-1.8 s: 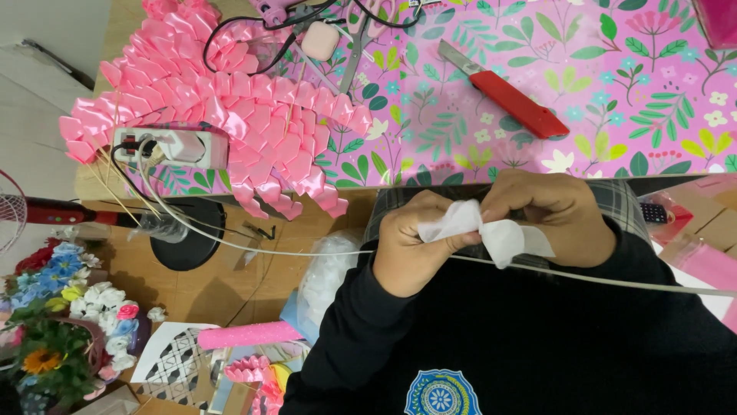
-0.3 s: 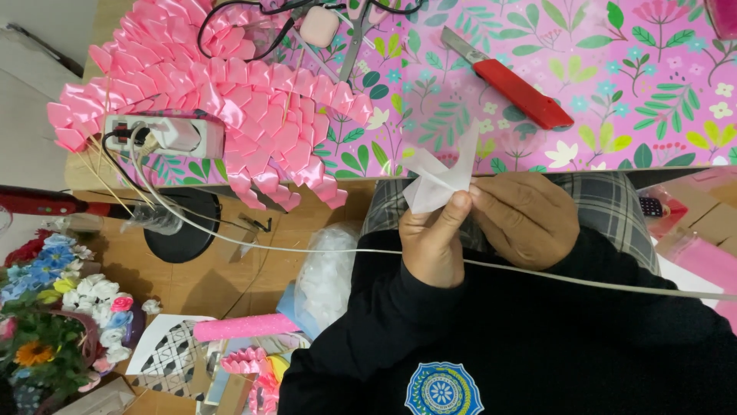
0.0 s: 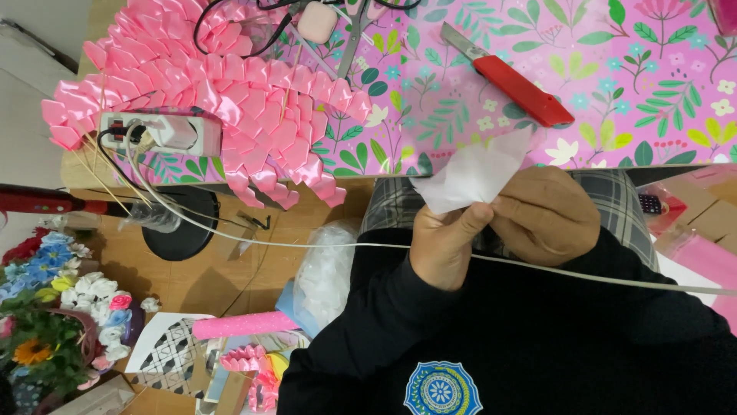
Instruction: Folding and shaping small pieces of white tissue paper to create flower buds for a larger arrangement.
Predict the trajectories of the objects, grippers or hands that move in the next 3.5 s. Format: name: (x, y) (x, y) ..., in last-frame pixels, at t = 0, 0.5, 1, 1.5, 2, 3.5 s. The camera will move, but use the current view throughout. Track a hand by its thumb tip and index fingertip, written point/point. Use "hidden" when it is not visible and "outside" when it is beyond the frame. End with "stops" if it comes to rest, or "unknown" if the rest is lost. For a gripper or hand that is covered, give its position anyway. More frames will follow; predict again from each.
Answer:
white tissue paper piece: (472, 176) (465, 197) (464, 205) (465, 233) (440, 199) (448, 179)
left hand: (495, 203)/(484, 171) (497, 221)/(482, 196) (498, 223)/(484, 213) (490, 229)/(488, 211) (465, 230)/(463, 201) (477, 200)/(473, 187)
right hand: (485, 194)/(485, 201) (492, 200)/(496, 203) (490, 211)/(495, 203) (483, 224)/(484, 220) (470, 224)/(473, 216) (493, 194)/(500, 183)

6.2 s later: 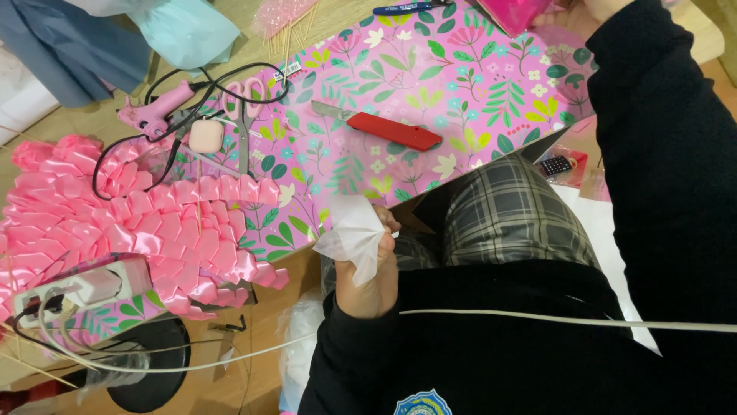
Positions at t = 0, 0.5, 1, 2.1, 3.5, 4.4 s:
white tissue paper piece: (352, 235) (356, 229) (358, 226) (389, 222) (416, 227) (406, 237)
left hand: (391, 230)/(374, 228) (394, 225)/(375, 220) (392, 229)/(373, 202) (420, 234)/(416, 227) (438, 250)/(429, 239) (414, 245)/(410, 234)

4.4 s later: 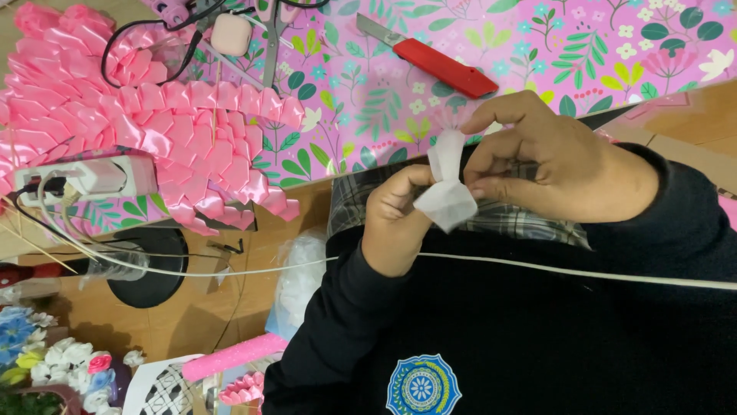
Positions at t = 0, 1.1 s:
white tissue paper piece: (446, 184) (437, 165)
right hand: (480, 190)/(466, 127) (465, 185)/(462, 176)

